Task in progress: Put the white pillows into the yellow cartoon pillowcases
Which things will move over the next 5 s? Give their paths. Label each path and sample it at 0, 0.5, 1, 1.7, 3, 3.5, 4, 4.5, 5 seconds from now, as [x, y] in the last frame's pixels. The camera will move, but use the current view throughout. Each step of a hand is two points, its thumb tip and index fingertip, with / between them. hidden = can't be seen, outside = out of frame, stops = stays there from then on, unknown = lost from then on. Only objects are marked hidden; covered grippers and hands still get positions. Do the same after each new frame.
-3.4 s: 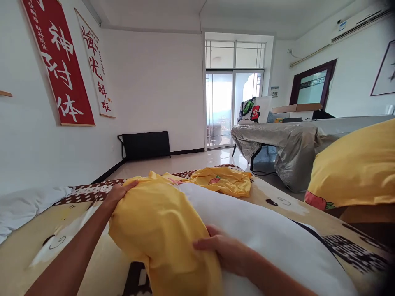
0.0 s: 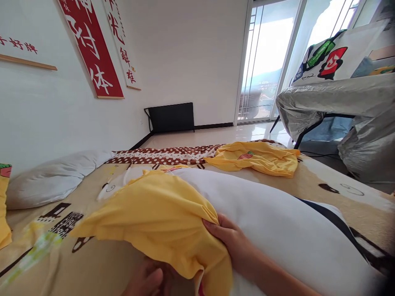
yellow cartoon pillowcase: [164, 220] [162, 220] [175, 203] [166, 203] [161, 208] [174, 196] [176, 206] [169, 209] [160, 211]
white pillow with dark trim: [272, 230] [275, 235] [286, 238] [268, 229] [261, 231] [275, 220] [276, 230] [272, 225] [282, 247]
left hand: [152, 251]/[163, 270] [123, 186]/[123, 185] [128, 180]/[131, 180] [177, 224]/[175, 233] [182, 233]/[184, 230] [201, 224]/[199, 238] [215, 246]/[216, 236] [209, 254]/[204, 238] [208, 256]/[208, 270]
right hand: [202, 222]/[190, 219] [190, 251]/[177, 243] [212, 208]/[202, 209] [188, 235]/[192, 238] [176, 193]/[180, 193] [202, 169]/[200, 171] [204, 178]/[212, 177] [203, 181]/[204, 187] [200, 168]/[206, 179]

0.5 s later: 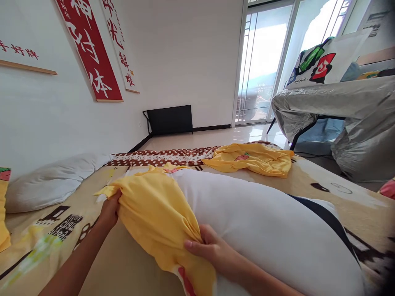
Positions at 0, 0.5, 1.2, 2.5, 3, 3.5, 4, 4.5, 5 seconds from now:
yellow cartoon pillowcase: [160, 220] [173, 204] [164, 204] [159, 209] [172, 197] [174, 207] [167, 211] [159, 212] [126, 211]
white pillow with dark trim: [262, 230] [272, 232] [258, 225] [252, 228] [264, 217] [267, 227] [265, 223] [271, 242] [275, 160]
left hand: [122, 188]/[122, 187] [127, 183]/[130, 182] [174, 224]/[173, 233] [180, 233]/[182, 230] [197, 224]/[196, 237] [211, 244]/[212, 235] [205, 253]/[201, 238] [204, 255]/[204, 268] [221, 220]/[223, 237]
right hand: [186, 247]/[174, 241] [207, 207]/[198, 208] [184, 233]/[188, 236] [173, 194]/[177, 194] [198, 171]/[196, 173] [201, 179]/[208, 179] [200, 183]/[201, 188] [196, 170]/[202, 181] [164, 205]/[181, 216]

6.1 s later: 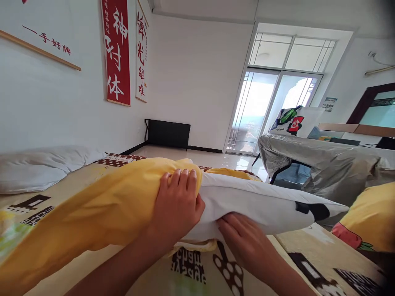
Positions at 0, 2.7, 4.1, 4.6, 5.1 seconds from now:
yellow cartoon pillowcase: [114, 210] [152, 175] [164, 182] [151, 179] [154, 178]
white pillow with dark trim: [238, 204] [234, 220] [238, 180] [227, 181] [219, 180]
right hand: [225, 228]/[215, 224] [196, 166]/[192, 162] [176, 163]/[180, 161] [145, 145]/[150, 152] [169, 145]/[174, 155]

